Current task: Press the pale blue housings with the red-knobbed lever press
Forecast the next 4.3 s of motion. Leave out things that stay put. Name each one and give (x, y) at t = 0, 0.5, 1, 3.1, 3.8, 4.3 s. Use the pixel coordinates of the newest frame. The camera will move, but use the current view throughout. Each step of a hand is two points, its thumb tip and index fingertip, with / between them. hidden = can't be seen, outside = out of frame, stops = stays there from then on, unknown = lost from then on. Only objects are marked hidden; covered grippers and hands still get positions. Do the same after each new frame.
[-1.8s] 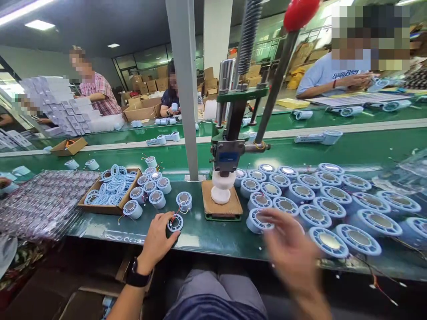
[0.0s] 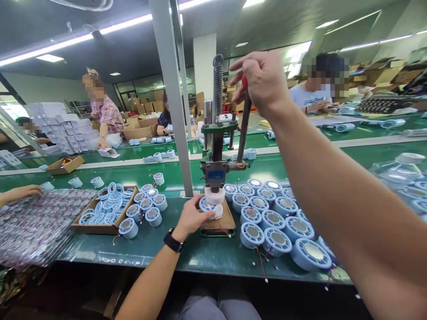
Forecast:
red-knobbed press lever: (246, 82) (268, 86) (304, 93) (259, 77) (259, 77) hidden
pale blue wired housing: (211, 209) (360, 252) stops
pale blue wired housing: (159, 179) (159, 179) (166, 178) (182, 211) (197, 249) (196, 248)
pale blue slotted ring: (209, 204) hidden hidden (361, 249) stops
pale blue slotted ring: hidden hidden hidden (177, 241) (188, 250) (195, 245)
left hand: (214, 212)/(209, 197) (190, 198)/(188, 184) (175, 174)/(172, 171) (176, 251)/(179, 231) (187, 259)/(182, 230) (196, 253)/(189, 224)

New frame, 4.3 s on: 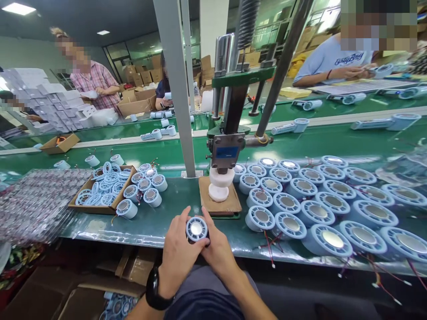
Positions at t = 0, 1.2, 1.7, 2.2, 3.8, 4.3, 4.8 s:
pale blue wired housing: (197, 231) (220, 187) (219, 188) (219, 188) hidden hidden hidden
pale blue wired housing: (152, 197) (152, 197) (152, 197) (173, 198) (189, 191) (185, 197) (196, 226)
left hand: (197, 237)/(190, 208) (231, 188)/(223, 178) (186, 198)/(182, 183) (177, 206)/(177, 191) (170, 229)/(173, 209) (163, 234)/(168, 210) (178, 231)/(167, 203)
right hand: (200, 239)/(201, 207) outside unknown

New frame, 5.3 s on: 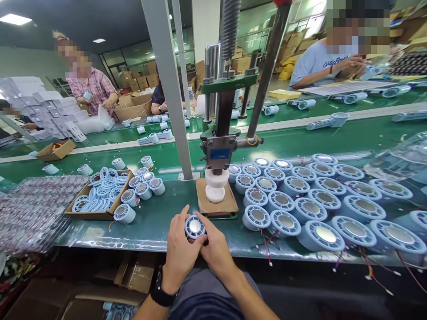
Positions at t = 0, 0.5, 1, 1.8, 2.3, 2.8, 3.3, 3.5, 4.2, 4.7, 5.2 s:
red-knobbed press lever: (283, 2) (283, 2) outside outside outside (267, 6) outside stops
pale blue wired housing: (195, 228) (194, 226) (203, 187) (216, 189) (216, 189) (216, 189) (217, 186) (218, 195) (188, 189) stops
pale blue wired housing: (147, 162) (147, 162) (147, 162) (147, 162) (170, 190) (181, 204) (170, 205) (170, 205) (166, 205) (187, 223) (193, 226)
pale blue slotted ring: (195, 226) (194, 223) (202, 184) hidden hidden hidden hidden (217, 193) (188, 187) stops
pale blue slotted ring: hidden hidden hidden hidden hidden hidden hidden hidden (153, 228) (153, 229) (162, 224)
left hand: (197, 233)/(190, 208) (201, 227)/(193, 210) (216, 190)/(207, 177) (181, 189)/(167, 169) unknown
right hand: (199, 239)/(194, 212) outside outside unknown

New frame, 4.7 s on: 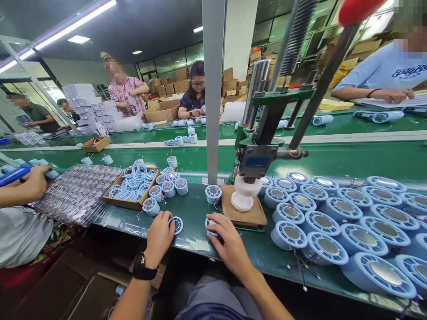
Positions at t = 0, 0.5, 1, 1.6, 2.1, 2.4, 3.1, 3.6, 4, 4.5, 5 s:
red-knobbed press lever: (362, 7) (362, 7) (362, 7) (362, 7) (326, 23) outside (359, 6) stops
pale blue wired housing: (211, 226) (217, 230) (219, 231) (217, 215) (243, 196) (242, 192) (240, 196) (244, 196) (197, 202) (198, 194) (198, 194)
pale blue wired housing: (172, 162) (172, 162) (172, 162) (172, 162) (172, 162) (172, 162) (172, 162) (188, 153) (175, 192) (191, 221) (219, 230)
pale blue slotted ring: (175, 225) (185, 222) (216, 230) (216, 211) hidden hidden hidden hidden hidden (197, 192) (197, 192)
left hand: (171, 221)/(172, 221) (188, 231)/(187, 212) (217, 237)/(215, 211) (223, 220)/(219, 203) (252, 200)/(248, 186) (250, 207)/(237, 178) (222, 191)/(219, 169) (200, 160)/(200, 156) (182, 194)/(177, 190) (152, 191)/(155, 194) (140, 187)/(138, 188)
right hand: (209, 231)/(204, 229) (215, 238)/(215, 219) (216, 237)/(221, 212) (285, 155)/(277, 128) outside/(308, 19) (410, 236)/(367, 209) (308, 109)/(341, 68) (238, 197)/(263, 185) (199, 209)/(190, 201) (192, 228)/(183, 218) (209, 238)/(201, 229)

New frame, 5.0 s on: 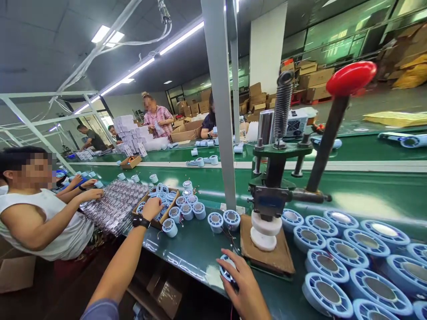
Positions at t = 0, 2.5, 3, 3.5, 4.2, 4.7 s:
red-knobbed press lever: (351, 78) (402, 79) (373, 80) (351, 81) stops
pale blue wired housing: (228, 268) (263, 231) (267, 232) (220, 239) (222, 223) (222, 223)
pale blue wired housing: hidden (203, 191) (203, 191) (203, 191) (217, 191) (208, 240)
pale blue slotted ring: hidden hidden hidden (220, 237) (222, 221) (222, 221)
left hand: (162, 207)/(161, 208) (275, 244)/(269, 220) (278, 247)/(256, 209) (224, 251)/(218, 230) (223, 181)/(221, 181) (212, 242)/(205, 238)
right hand: (225, 275)/(217, 262) outside/(338, 81) unknown

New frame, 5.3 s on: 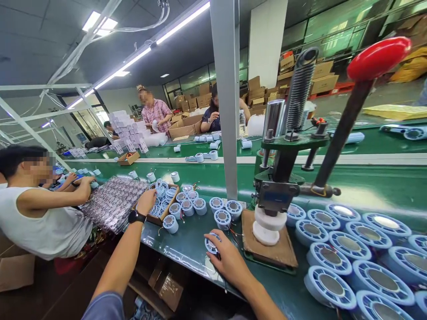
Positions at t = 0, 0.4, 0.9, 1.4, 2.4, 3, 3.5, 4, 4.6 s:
red-knobbed press lever: (378, 59) (378, 59) (378, 59) (378, 59) (378, 59) (355, 65) outside (410, 83) (349, 74)
pale blue wired housing: (213, 244) (214, 246) (256, 282) (258, 279) (246, 270) (255, 224) (265, 227) (266, 226) (256, 232)
pale blue slotted ring: hidden (153, 193) (223, 255) (225, 253) (246, 267) (254, 221) hidden hidden (254, 230)
left hand: (154, 199)/(157, 195) (153, 195)/(155, 190) (220, 261)/(224, 257) (227, 261)/(225, 237) (246, 280)/(235, 243) (264, 234)/(257, 213) (275, 239)/(262, 208) (276, 239)/(251, 202) (265, 241)/(252, 223)
right hand: (212, 252)/(203, 237) (213, 257)/(204, 240) (250, 294)/(238, 266) (251, 287)/(249, 260) (247, 277)/(245, 252) (384, 19)/(353, 41) outside/(368, 97) unknown

